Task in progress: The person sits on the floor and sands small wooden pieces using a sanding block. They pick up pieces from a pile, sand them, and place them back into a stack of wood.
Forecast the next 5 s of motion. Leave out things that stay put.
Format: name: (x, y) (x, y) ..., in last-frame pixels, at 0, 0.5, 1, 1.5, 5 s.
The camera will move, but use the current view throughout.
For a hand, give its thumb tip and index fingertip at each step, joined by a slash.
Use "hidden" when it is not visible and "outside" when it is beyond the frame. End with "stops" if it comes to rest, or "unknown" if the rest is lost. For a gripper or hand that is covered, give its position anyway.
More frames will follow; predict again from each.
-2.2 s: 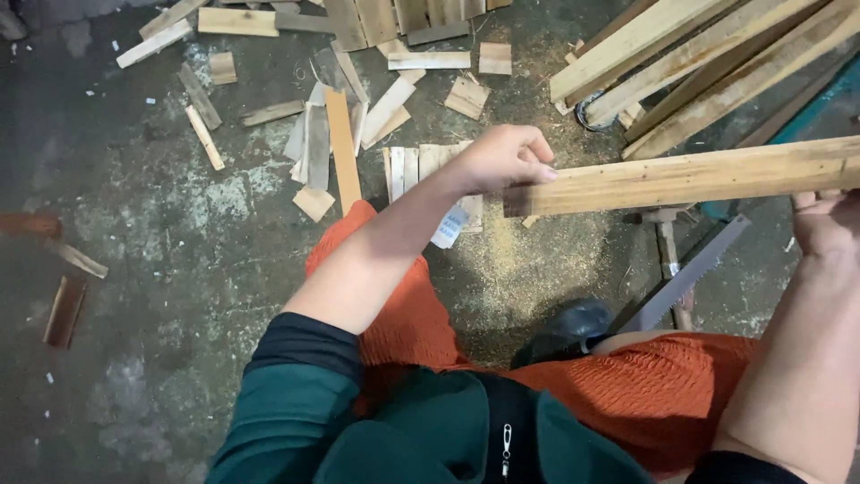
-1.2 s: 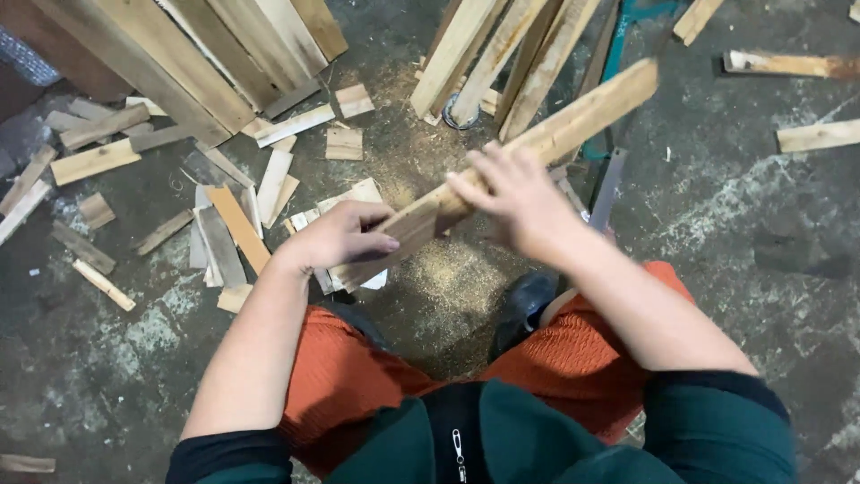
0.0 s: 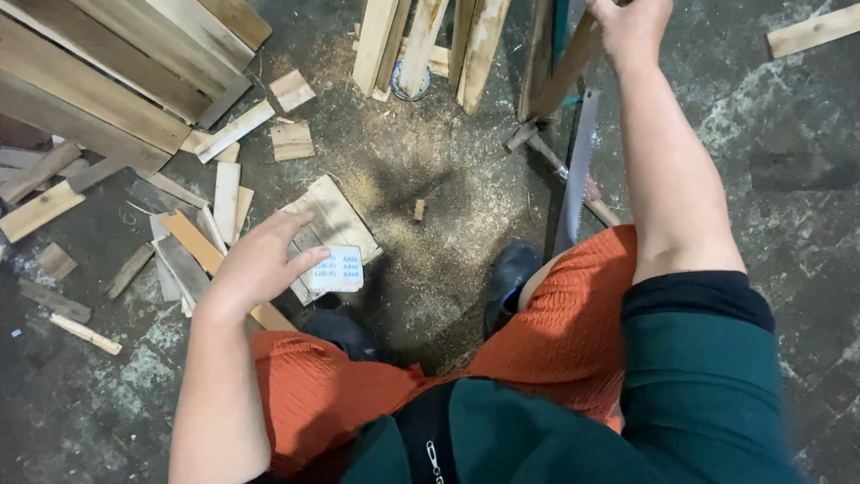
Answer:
tan wooden plank: (569, 26) (574, 21) outside outside (364, 179)
maroon sandpaper with white printed back: (335, 269) (335, 269) (335, 269) (335, 269) (343, 252)

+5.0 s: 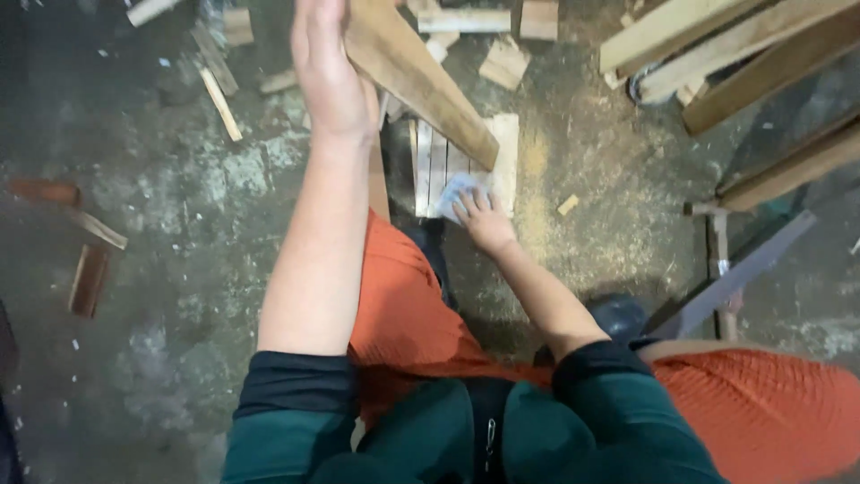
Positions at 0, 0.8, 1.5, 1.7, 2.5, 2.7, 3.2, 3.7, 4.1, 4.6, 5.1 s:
pale wooden plank with a knot: hidden (443, 68) (455, 81) (456, 94) (423, 82) (437, 90) (463, 101) (472, 107) (481, 108) (473, 102) (464, 104)
maroon sandpaper with white printed back: (460, 196) outside (498, 88) (515, 54) (489, 132) (501, 147) (540, 84) (557, 85) (557, 91) (550, 82) (549, 81)
right hand: (468, 226)/(452, 203) (577, 60)/outside (495, 115)/(491, 71) (488, 116)/(495, 61) (489, 163)/(479, 139) (517, 158)/(513, 129) (502, 93)/(499, 76) (535, 86)/(519, 94) (544, 93)/(530, 104) (532, 100)/(529, 82) (531, 98)/(529, 82)

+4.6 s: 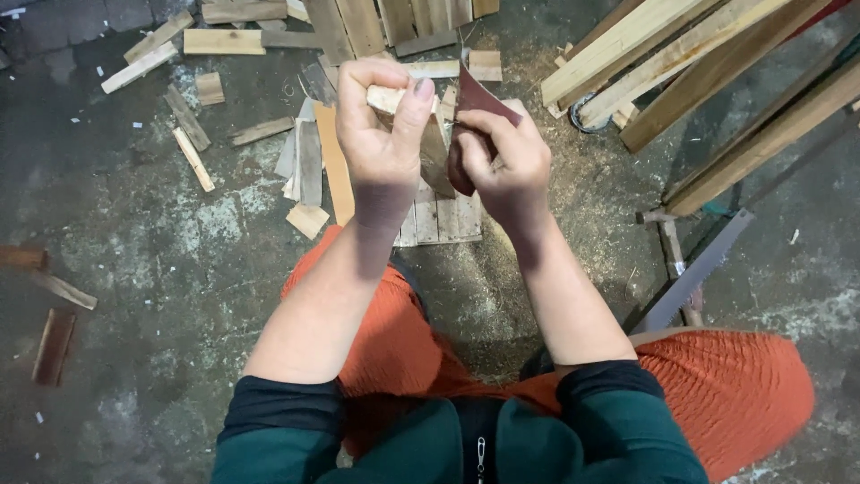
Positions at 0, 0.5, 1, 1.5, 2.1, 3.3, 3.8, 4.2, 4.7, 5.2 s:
pale wooden plank with a knot: (430, 141) (424, 142) (406, 125) (401, 126) (402, 112) (392, 127) (423, 128) (424, 131) (434, 146) (435, 145)
maroon sandpaper with white printed back: (473, 114) (470, 114) (432, 126) (401, 114) (439, 85) (432, 138) (442, 151) (453, 149) (457, 128) (465, 142)
left hand: (422, 84)/(404, 91) (425, 110)/(386, 79) (387, 87)/(372, 49) (357, 75)/(362, 66) (372, 65)/(356, 57) (341, 62)/(338, 54) (396, 76)/(389, 27) (391, 78)/(404, 28) (409, 72)/(413, 69) (416, 82)/(444, 80)
right hand: (470, 132)/(465, 117) (468, 130)/(464, 117) (442, 175)/(442, 151) (418, 166)/(402, 145) (450, 148)/(437, 116) (435, 168)/(423, 147) (437, 178)/(428, 152) (432, 178)/(433, 156) (486, 159)/(448, 111) (499, 168)/(456, 124)

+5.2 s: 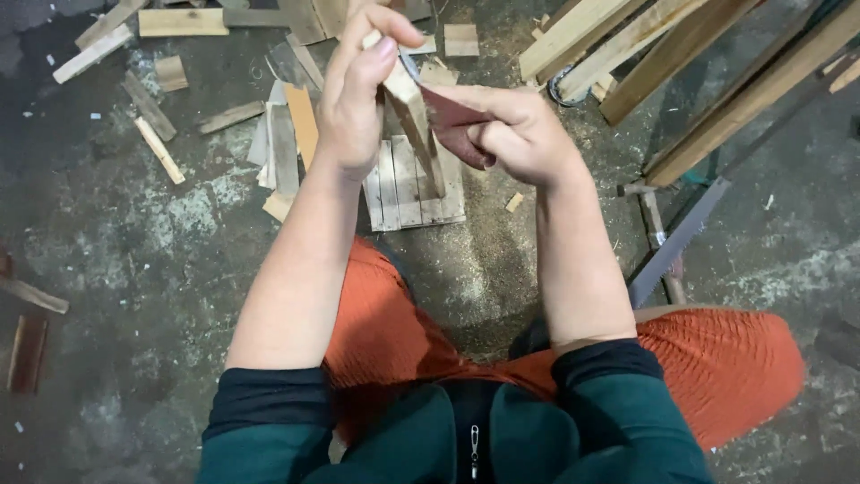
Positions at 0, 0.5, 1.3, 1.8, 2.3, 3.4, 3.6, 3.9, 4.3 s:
pale wooden plank with a knot: (410, 114) (393, 110) (385, 114) (372, 121) (416, 124) (473, 28) (536, 56) (645, 52) (782, 97)
maroon sandpaper with white printed back: (443, 114) (431, 129) (420, 123) (448, 191) (448, 201) (397, 196) stops
left hand: (384, 46)/(415, 44) (356, 46)/outside (343, 57)/(352, 56) (301, 35)/(350, 65) (437, 62)/(399, 34) (504, 84)/(444, 8) (548, 124)/(508, 31) (501, 190)/(498, 138) (498, 209)/(504, 158)
right hand: (480, 139)/(432, 95) (437, 157)/(417, 156) (440, 164)/(416, 118) (454, 205)/(452, 160) (447, 219)/(439, 203) (456, 166)/(466, 112) (501, 123)/(498, 70) (616, 83)/(627, 105) (842, 65)/outside

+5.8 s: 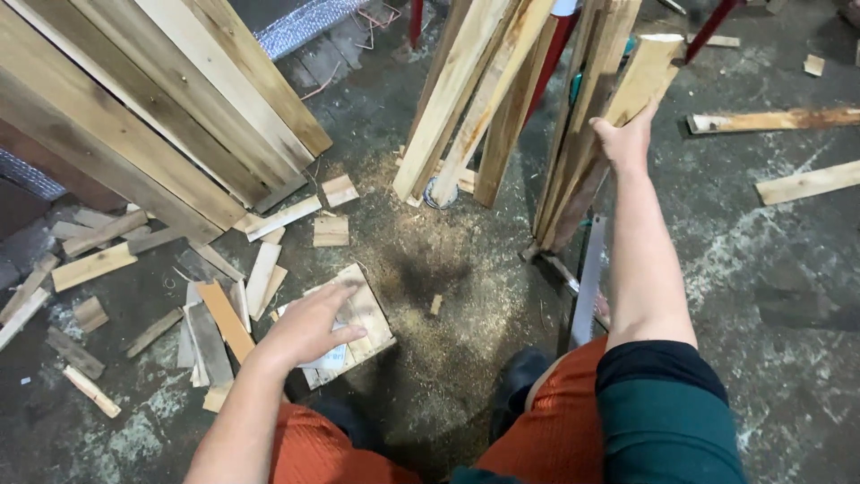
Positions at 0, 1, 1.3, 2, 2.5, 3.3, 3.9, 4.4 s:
pale wooden plank with a knot: (607, 141) (592, 120) (550, 221) stops
pale wooden plank with orange stains: (494, 91) (494, 91) (494, 91) (516, 94) (519, 93) (440, 150) (357, 217) (281, 278)
left hand: (368, 333)/(360, 289) (362, 321)/(354, 282) (362, 322)/(354, 277) (357, 319)/(351, 281) (351, 317)/(346, 282) (322, 289)/(293, 246) unknown
right hand: (592, 121)/(653, 89) (582, 100)/(647, 71) (547, 79)/(576, 56) (504, 93)/(515, 86) (502, 91)/(511, 84) (402, 146)/(401, 134) (301, 340)/(317, 348) (348, 350)/(337, 344)

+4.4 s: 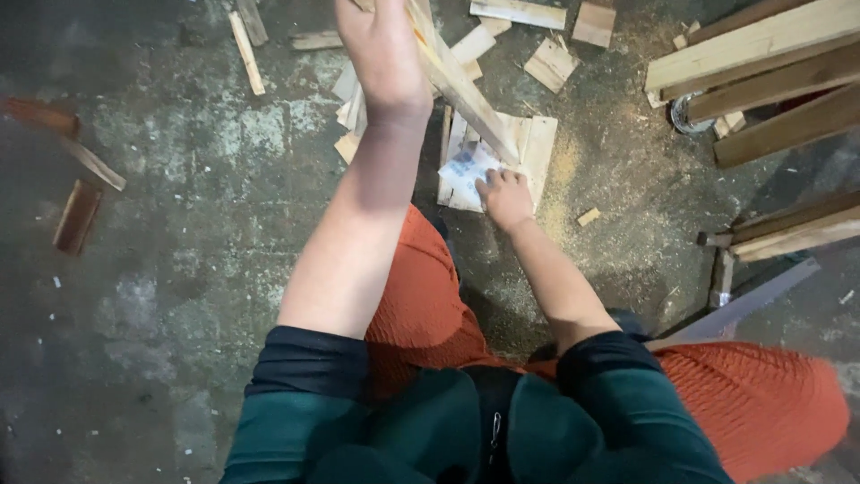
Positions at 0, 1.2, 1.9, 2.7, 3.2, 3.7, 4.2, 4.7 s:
pale wooden plank with orange stains: (454, 81) (527, 86) (528, 64) hidden hidden (507, 83) (542, 97) (514, 110)
maroon sandpaper with white printed back: (468, 175) (583, 123) (564, 40) (516, 177) (517, 143) (541, 111) (552, 101) (495, 178)
left hand: outside (575, 14)/outside (519, 10)/outside unknown
right hand: (485, 198)/(478, 185) (593, 114)/(594, 134) (536, 112)/(561, 73) (519, 202)/(518, 163) (512, 194)/(510, 149) (528, 153)/(538, 114) (544, 145)/(553, 104) (508, 194)/(495, 164)

